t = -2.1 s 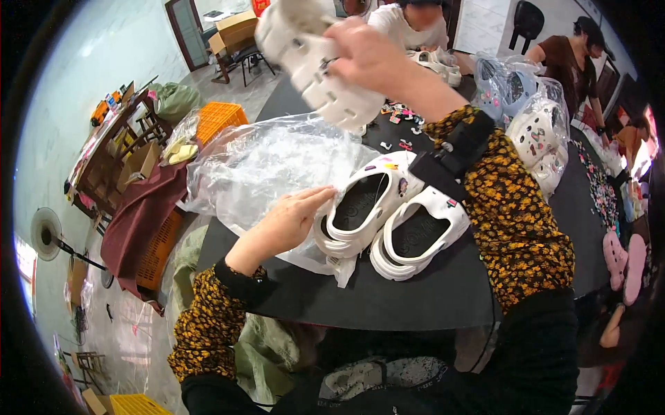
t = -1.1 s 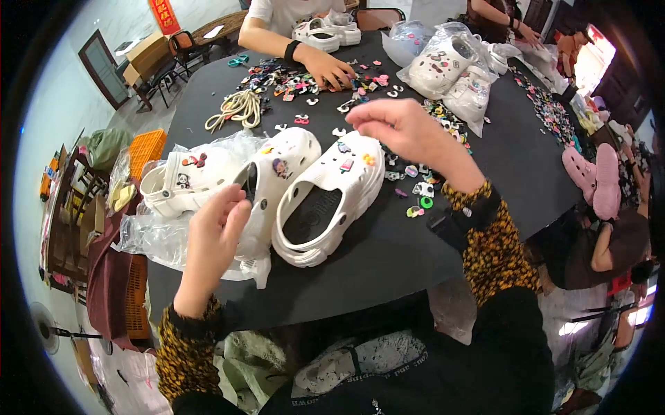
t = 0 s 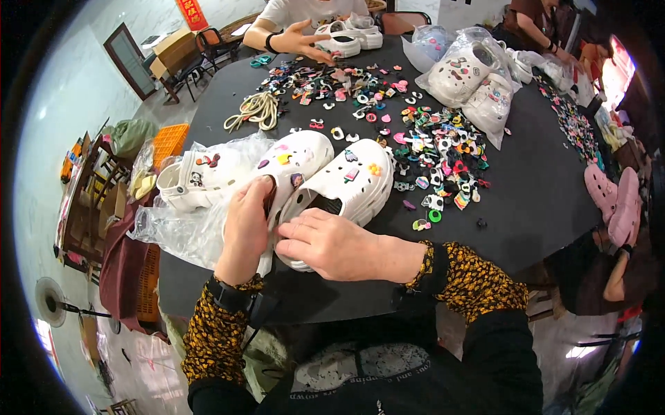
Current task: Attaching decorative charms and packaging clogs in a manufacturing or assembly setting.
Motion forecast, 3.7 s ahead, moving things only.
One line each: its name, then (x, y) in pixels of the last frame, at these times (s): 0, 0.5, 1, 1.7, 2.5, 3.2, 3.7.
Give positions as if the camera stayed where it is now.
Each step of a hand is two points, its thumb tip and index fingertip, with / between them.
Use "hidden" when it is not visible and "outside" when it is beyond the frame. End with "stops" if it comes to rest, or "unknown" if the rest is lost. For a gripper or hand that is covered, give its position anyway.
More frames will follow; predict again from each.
white clog with pink charm: (279, 178) (281, 181) (281, 182) (287, 191) stops
pink popsicle charm: (351, 174) (351, 174) (351, 174) hidden hidden (369, 124) hidden
left hand: (264, 176)/(281, 181) (298, 193)/(297, 192) (302, 211)/(284, 183) (330, 185)/(340, 187) (334, 191)/(342, 177) (347, 192)/(353, 182) (355, 199)/(362, 191)
right hand: (304, 256)/(284, 247) (313, 261)/(316, 251) (349, 166)/(342, 161) (338, 172)/(336, 167) (340, 177)/(342, 170) (368, 133)/(368, 128) (353, 156)/(359, 151)

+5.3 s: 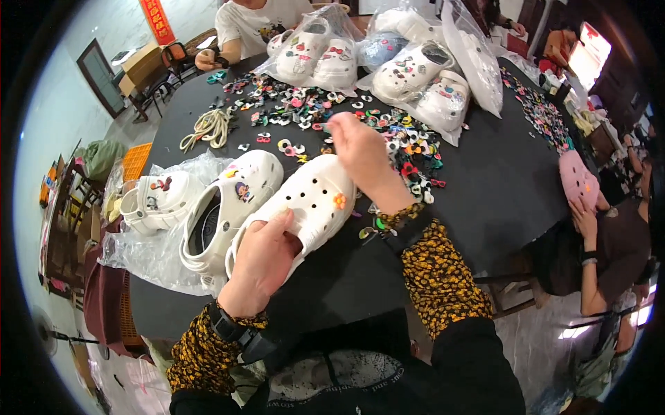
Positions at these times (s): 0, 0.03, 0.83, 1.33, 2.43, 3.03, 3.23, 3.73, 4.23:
white clog with pink charm: (231, 211) (231, 211) (234, 203) (217, 183) (214, 164) (231, 161) (233, 159) (227, 180) (228, 182)
white clog with orange flower charm: (296, 216) (295, 215) (268, 242) stops
cartoon girl charm: (243, 191) (243, 191) (243, 191) (243, 191) (209, 189) (259, 151) (276, 140) (313, 118) hidden
left hand: (290, 208)/(302, 203) (290, 209)/(302, 206) (220, 181)/(231, 202) (180, 175)/(201, 164) (186, 193)/(201, 201) (197, 187)/(212, 189) (196, 186)/(211, 187) (201, 194)/(218, 194) (223, 202)/(233, 222)
right hand: (330, 126)/(332, 124) (337, 124)/(338, 123) (273, 189)/(273, 182) (270, 217)/(268, 209) (223, 204)/(198, 183) (223, 199)/(208, 185) (224, 202)/(214, 193) (313, 129)/(319, 121) (320, 124)/(320, 118)

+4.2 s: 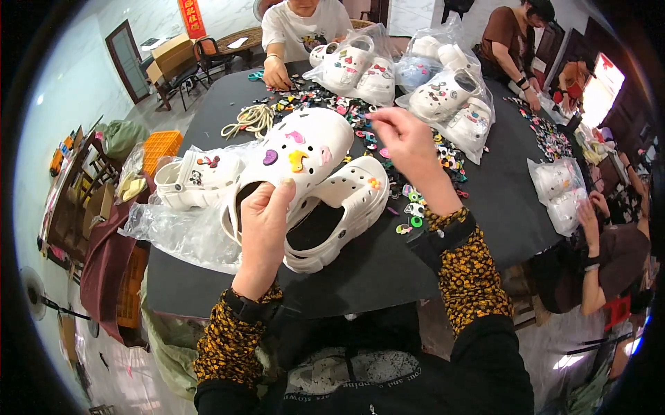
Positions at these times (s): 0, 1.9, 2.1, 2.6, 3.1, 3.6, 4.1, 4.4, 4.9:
yellow cartoon charm: (297, 161) hidden hidden hidden hidden hidden (313, 96) hidden hidden
left hand: (288, 180)/(292, 201) (313, 193)/(314, 205) (316, 194)/(316, 203) (318, 194)/(317, 206) (317, 193)/(318, 206) (316, 192)/(321, 201) (315, 184)/(322, 187) (324, 192)/(323, 196) (323, 197)/(322, 202)
right hand: (376, 129)/(375, 123) (302, 130)/(323, 135) (301, 134)/(325, 137) (302, 141)/(324, 142) (299, 141)/(323, 144) (308, 132)/(329, 142) (306, 95)/(329, 116) (273, 144)/(302, 145) (283, 154)/(306, 155)

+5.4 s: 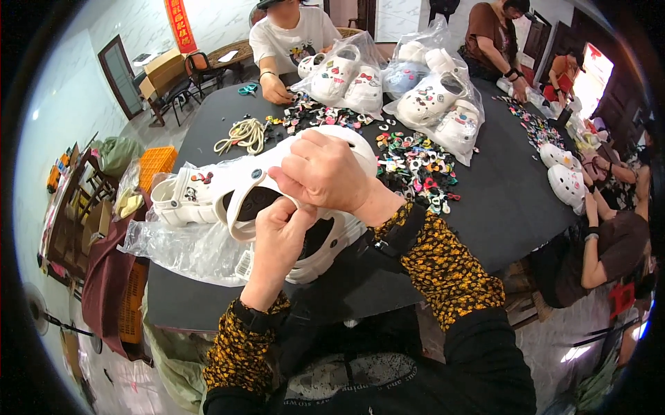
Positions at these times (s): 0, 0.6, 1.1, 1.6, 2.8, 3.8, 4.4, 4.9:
lime green and pink charm: hidden hidden (396, 234) (396, 234) (396, 234) (396, 230) (370, 186) (348, 168)
left hand: (309, 207)/(311, 217) (278, 181)/(283, 196) (275, 167)/(278, 184) (283, 211)/(279, 185) (275, 235)/(267, 222) (292, 240)/(297, 218) (289, 256)/(304, 222) (287, 236)/(290, 214)
right hand: (275, 174)/(301, 175) (343, 114)/(362, 131) (384, 148)/(395, 154) (390, 144)/(392, 145) (388, 217)/(393, 211) (404, 239)/(402, 229) (381, 187)/(382, 185) (354, 169)/(352, 166)

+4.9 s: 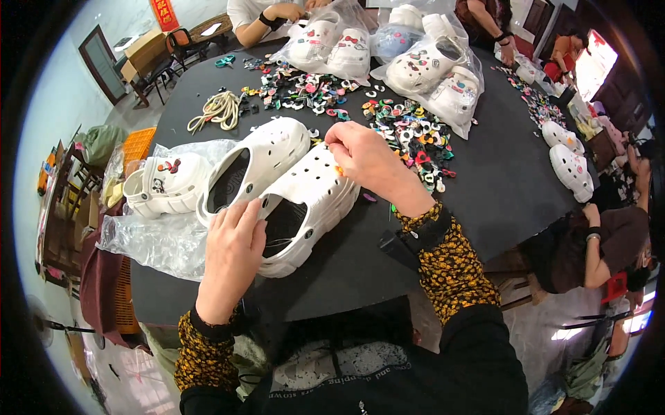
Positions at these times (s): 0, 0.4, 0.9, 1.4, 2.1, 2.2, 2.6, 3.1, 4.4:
white clog with orange flower charm: (301, 210) (299, 208) (300, 212) (298, 211) (306, 209) (306, 209) (305, 210) (309, 208) (318, 216)
lime green and pink charm: (326, 144) (325, 140) (307, 156) (307, 175) (313, 188) (314, 188) (313, 187) (315, 191) (284, 197)
left hand: (258, 225)/(260, 201) (276, 212)/(284, 208) (279, 183)/(297, 186) (287, 198)/(299, 202) (297, 208)/(315, 216) (297, 210)/(315, 217) (298, 210)/(317, 217) (300, 207)/(318, 217) (270, 206)/(280, 212)
right hand: (334, 145)/(332, 141) (335, 141)/(332, 136) (318, 158)/(317, 153) (317, 172)/(313, 169) (331, 188)/(326, 182) (332, 188)/(327, 182) (332, 185)/(330, 184) (340, 194)/(325, 192) (371, 128)/(362, 122)

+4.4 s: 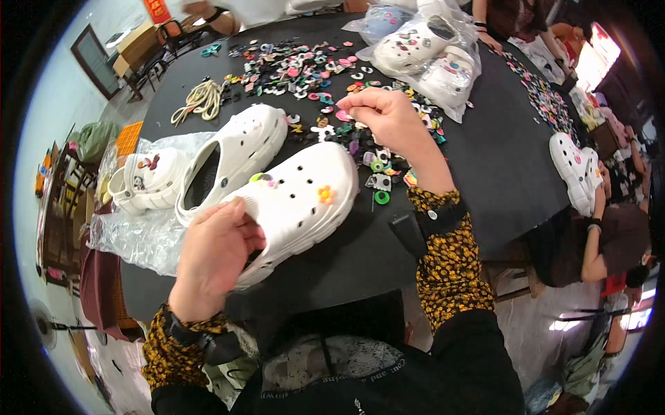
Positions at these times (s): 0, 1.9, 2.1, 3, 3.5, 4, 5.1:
white clog with pink charm: (233, 161) (232, 156) (206, 163) (198, 182) (196, 186) (199, 185) (202, 181)
white clog with orange flower charm: (286, 210) (253, 237) stops
purple charm: hidden (334, 111) (264, 136) (208, 165) (208, 171) (206, 174) (217, 169)
left hand: (239, 199)/(250, 205) (216, 162)/(221, 174) (212, 190)/(230, 183) (213, 206)/(222, 188) (233, 210)/(234, 192) (233, 208)/(234, 189) (233, 204)/(233, 182)
right hand: (350, 110)/(341, 104) (336, 119)/(333, 110) (280, 136)/(272, 126) (231, 161)/(218, 155) (230, 172)/(218, 164) (233, 179)/(220, 170) (255, 180)/(231, 173)

